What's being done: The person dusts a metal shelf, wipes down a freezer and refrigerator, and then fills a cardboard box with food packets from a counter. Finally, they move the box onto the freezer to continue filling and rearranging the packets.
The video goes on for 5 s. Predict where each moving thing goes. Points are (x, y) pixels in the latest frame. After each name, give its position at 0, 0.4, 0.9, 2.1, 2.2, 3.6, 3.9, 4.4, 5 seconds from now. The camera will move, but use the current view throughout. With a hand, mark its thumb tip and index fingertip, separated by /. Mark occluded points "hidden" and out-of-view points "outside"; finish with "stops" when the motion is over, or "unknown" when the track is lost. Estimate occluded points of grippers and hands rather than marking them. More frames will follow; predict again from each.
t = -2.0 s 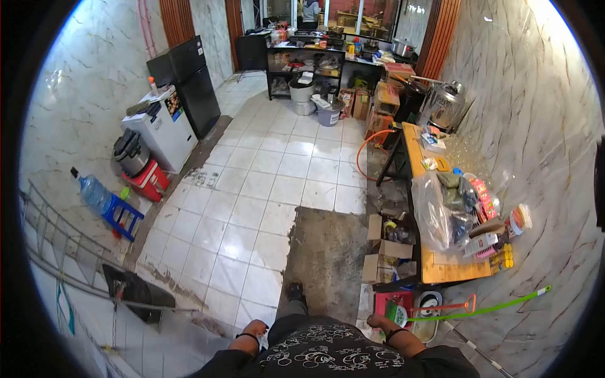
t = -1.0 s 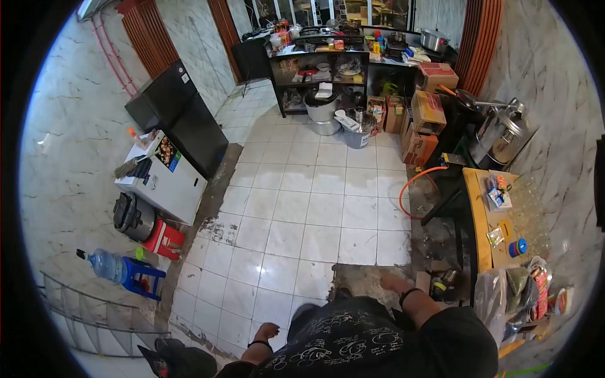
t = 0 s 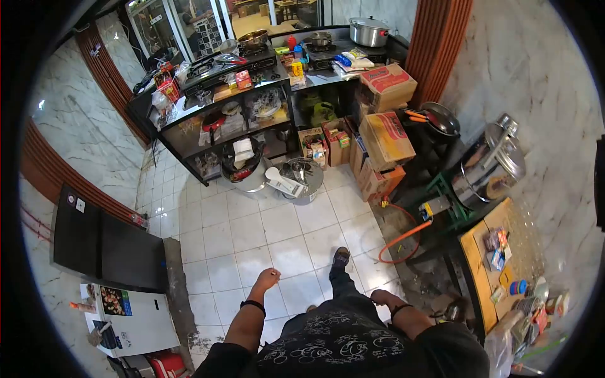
beige microfiber duster: (96, 335) (96, 335) (96, 335) (96, 335) (96, 335) (96, 341) outside outside outside
left hand: (277, 275)/(279, 277) (282, 260)/(282, 263) (279, 182)/(280, 183) (224, 335)/(228, 335) (229, 342)/(234, 342) (156, 372)/(158, 372) outside outside outside
right hand: (371, 300)/(373, 303) (369, 218)/(370, 221) (358, 204)/(360, 206) (171, 276)/(172, 276) (161, 291)/(162, 290) (108, 335)/(103, 333) (125, 368)/(123, 367) outside outside

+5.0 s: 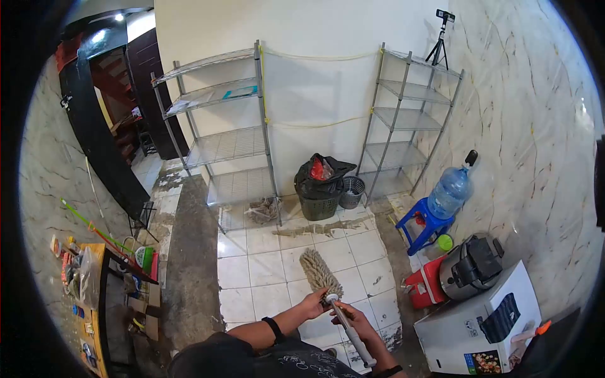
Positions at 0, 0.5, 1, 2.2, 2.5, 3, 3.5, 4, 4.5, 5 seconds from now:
beige microfiber duster: (322, 277) (344, 278) outside (364, 150) (412, 117) (431, 87) (435, 82) (419, 81) (456, 85) (423, 55)
left hand: (326, 287)/(333, 290) (334, 288)/(336, 295) outside (334, 228)/(339, 227) (334, 202)/(337, 202) (389, 137)/(390, 137) (405, 84)/(401, 77) stops
right hand: (339, 317)/(335, 304) (313, 327)/(319, 315) outside (398, 221)/(403, 209) (436, 168)/(439, 158) (451, 122)/(451, 114) (451, 109)/(451, 104) (443, 106)/(441, 101) (479, 116)/(480, 111) (448, 74)/(447, 69)

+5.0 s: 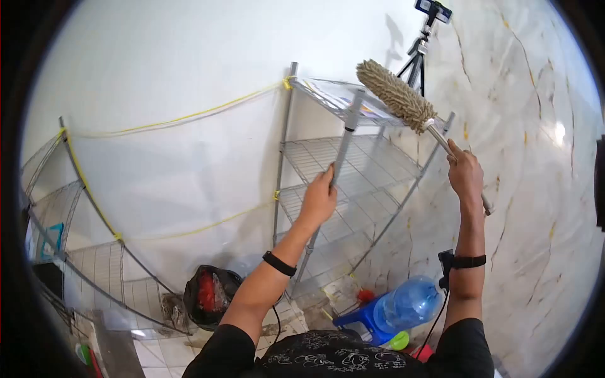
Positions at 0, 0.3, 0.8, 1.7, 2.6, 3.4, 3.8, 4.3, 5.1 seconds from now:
beige microfiber duster: (400, 99) (357, 93) (441, 114) (419, 156) (356, 160) (379, 188) (416, 225) (394, 202) (393, 200)
left hand: (332, 186)/(330, 165) (331, 186)/(331, 163) (336, 185)/(333, 170) (341, 179)/(340, 171) (326, 193)/(326, 182) (332, 192)/(328, 181) (336, 188)/(332, 178) (334, 193)/(331, 183) (331, 202)/(324, 193)
right hand: (456, 157)/(454, 141) (441, 139)/(436, 122) (466, 195)/(470, 183) (449, 198)/(450, 189) (403, 205)/(401, 192) (422, 251)/(420, 243) (426, 278)/(429, 273) (406, 236)/(408, 225) (403, 232)/(404, 223)

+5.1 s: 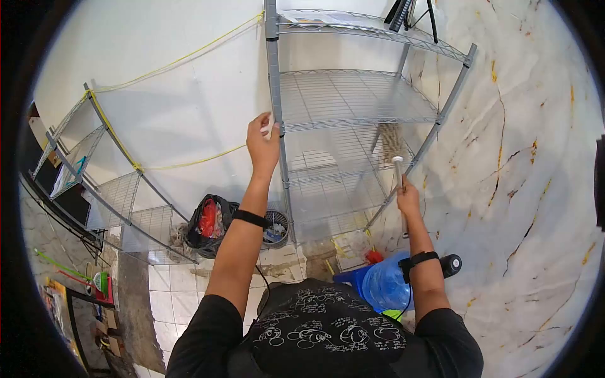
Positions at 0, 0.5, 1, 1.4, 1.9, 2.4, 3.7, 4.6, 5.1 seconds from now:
beige microfiber duster: (391, 144) (392, 144) (351, 150) (339, 156) (391, 206) (367, 215) (350, 194) (304, 213) (374, 204)
left hand: (277, 125)/(270, 115) (322, 183)/(321, 170) (317, 194)/(312, 178) (305, 206)/(305, 196) (312, 191)/(312, 174) (304, 196)/(308, 176) (302, 185)/(310, 175) stops
right hand: (398, 186)/(403, 175) (393, 185)/(398, 174) (358, 198)/(362, 184) (368, 222)/(367, 207) (373, 266)/(383, 255) (351, 264)/(357, 259) (343, 240)/(349, 231) (330, 253)/(330, 242) (360, 256)/(367, 247)

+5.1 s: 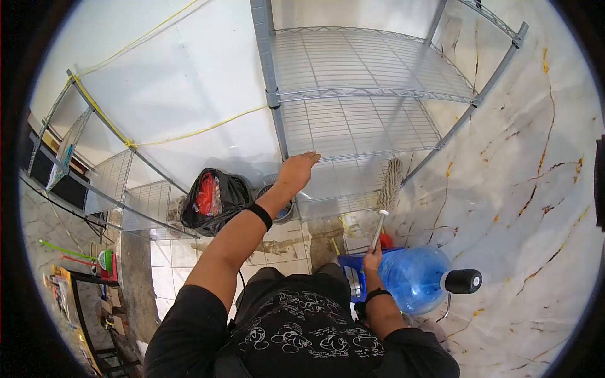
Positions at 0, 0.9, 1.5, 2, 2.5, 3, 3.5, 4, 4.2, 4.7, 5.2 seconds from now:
beige microfiber duster: (389, 188) (382, 190) (311, 195) (354, 203) (336, 241) (345, 350) outside outside outside outside outside
left hand: (305, 167)/(318, 155) (286, 185)/(281, 181) (305, 186)/(303, 188) (274, 241)/(273, 242) (299, 247)/(302, 246) (338, 367)/(347, 356) outside outside outside outside unknown
right hand: (369, 246)/(377, 237) (357, 256)/(367, 247) (332, 258)/(333, 247) (351, 271)/(358, 260) (303, 329)/(316, 322) outside outside outside outside outside unknown

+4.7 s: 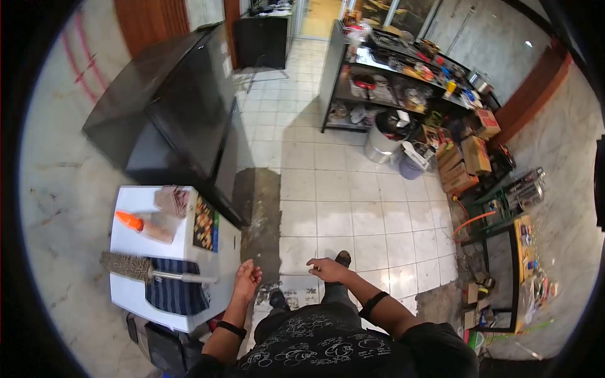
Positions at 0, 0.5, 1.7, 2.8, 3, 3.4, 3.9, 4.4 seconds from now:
yellow and white salt packet: hidden (475, 95) (475, 95) (475, 95) (475, 95) (474, 95) (470, 101) (463, 104)
left hand: (249, 264)/(250, 262) (359, 197)/(358, 192) (466, 155)/(464, 155) (466, 121)/(463, 121) (468, 116)/(465, 116) (470, 108)/(466, 108) (470, 101)/(467, 103) (464, 104)/(461, 104)
right hand: (311, 271)/(309, 263) (399, 208)/(397, 205) (473, 169)/(472, 171) (477, 112)/(478, 111) (476, 99)/(477, 102) (474, 95)/(474, 98) (474, 106)/(472, 104) (475, 98)/(471, 101)

